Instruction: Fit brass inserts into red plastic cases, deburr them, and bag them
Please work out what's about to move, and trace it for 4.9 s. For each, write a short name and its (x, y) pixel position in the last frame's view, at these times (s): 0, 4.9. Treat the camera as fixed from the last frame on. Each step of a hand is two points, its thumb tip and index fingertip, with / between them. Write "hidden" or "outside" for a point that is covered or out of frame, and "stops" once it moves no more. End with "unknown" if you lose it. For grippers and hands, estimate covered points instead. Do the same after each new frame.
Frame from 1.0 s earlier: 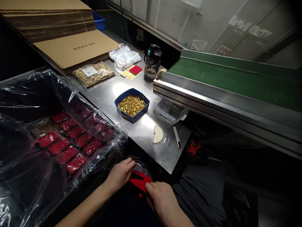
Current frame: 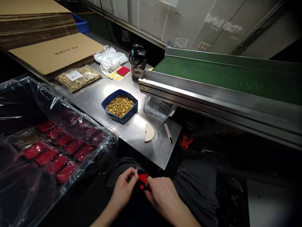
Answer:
brown cardboard sheet: (33, 8) outside
left hand: (139, 175)/(139, 181) outside

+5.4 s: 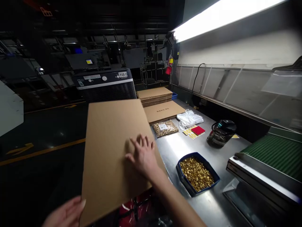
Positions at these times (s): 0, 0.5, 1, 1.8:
brown cardboard sheet: (118, 154) (120, 171) (125, 171) (131, 180)
right hand: (126, 155)/(131, 138) (138, 185)/(142, 170) (143, 172)/(147, 161) (148, 201)/(147, 194)

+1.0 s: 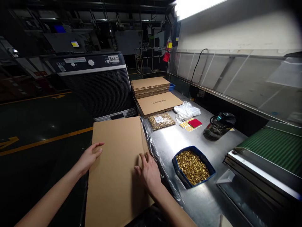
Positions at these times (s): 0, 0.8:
brown cardboard sheet: (118, 169) (126, 176)
left hand: (102, 148)/(103, 145) (131, 149)/(129, 139)
right hand: (138, 169)/(142, 157) (143, 196)/(143, 189)

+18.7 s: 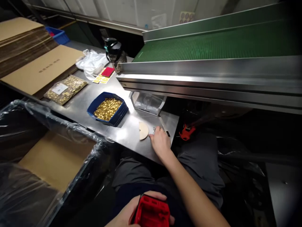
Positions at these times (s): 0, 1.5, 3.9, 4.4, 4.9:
red plastic case: (153, 213) outside hidden outside outside
small metal clippers: (154, 131) (171, 211) (178, 217) (176, 219) (175, 217)
left hand: outside/(165, 199) outside unknown
right hand: (152, 134)/(154, 131) (178, 222)/(164, 215) outside/(171, 217) outside/(170, 221) (180, 225)/(170, 219)

